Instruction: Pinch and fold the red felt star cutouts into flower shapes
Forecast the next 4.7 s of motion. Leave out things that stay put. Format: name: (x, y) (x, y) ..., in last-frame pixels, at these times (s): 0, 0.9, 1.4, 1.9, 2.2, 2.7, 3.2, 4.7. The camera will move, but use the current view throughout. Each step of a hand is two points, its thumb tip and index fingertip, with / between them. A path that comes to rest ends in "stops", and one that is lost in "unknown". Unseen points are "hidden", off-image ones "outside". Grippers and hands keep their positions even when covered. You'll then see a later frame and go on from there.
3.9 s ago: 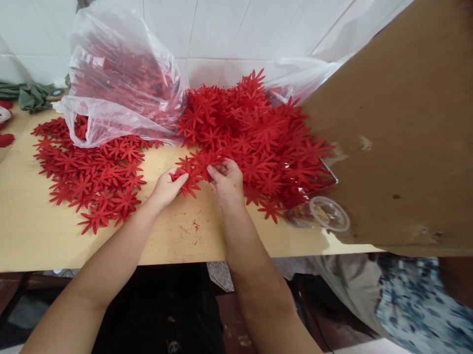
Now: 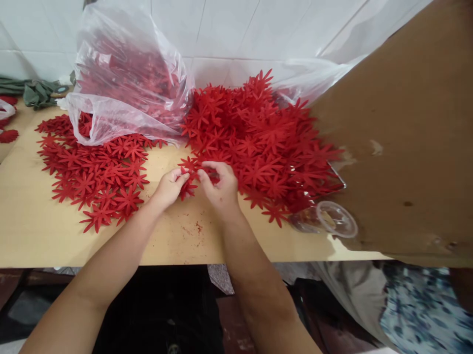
stack of red felt star cutouts: (189, 178) (191, 179) (192, 174) (193, 173) (195, 173) (196, 171) (233, 172) hidden
right hand: (199, 173)/(202, 165) (217, 164)/(219, 166) (189, 178)/(194, 171) (196, 173)/(198, 171) (192, 175)/(192, 175) (203, 167)/(202, 179) (233, 160)/(231, 165) (255, 143)/(269, 136)

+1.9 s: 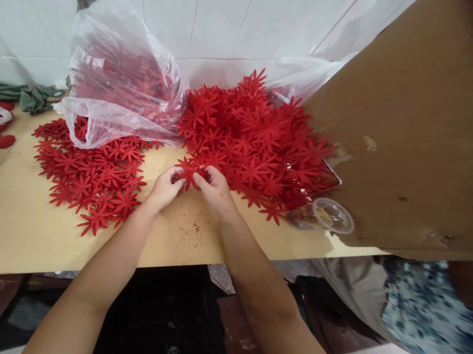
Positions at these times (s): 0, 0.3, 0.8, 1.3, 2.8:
stack of red felt star cutouts: (189, 174) (191, 173) (193, 172) (229, 172) hidden
right hand: (192, 174)/(195, 171) (188, 176)/(189, 176) (199, 168)/(199, 179) (229, 161)/(228, 165) (251, 143)/(265, 135)

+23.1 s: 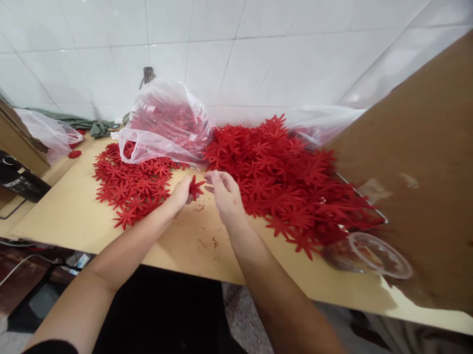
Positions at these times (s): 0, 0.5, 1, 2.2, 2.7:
small bunch of red felt star cutouts: (194, 188) (200, 194) hidden (184, 192) (187, 192)
right hand: (211, 171)/(205, 178) (196, 172)/(186, 185) (188, 181)/(186, 191) (189, 185)/(184, 179) (193, 181)/(184, 177)

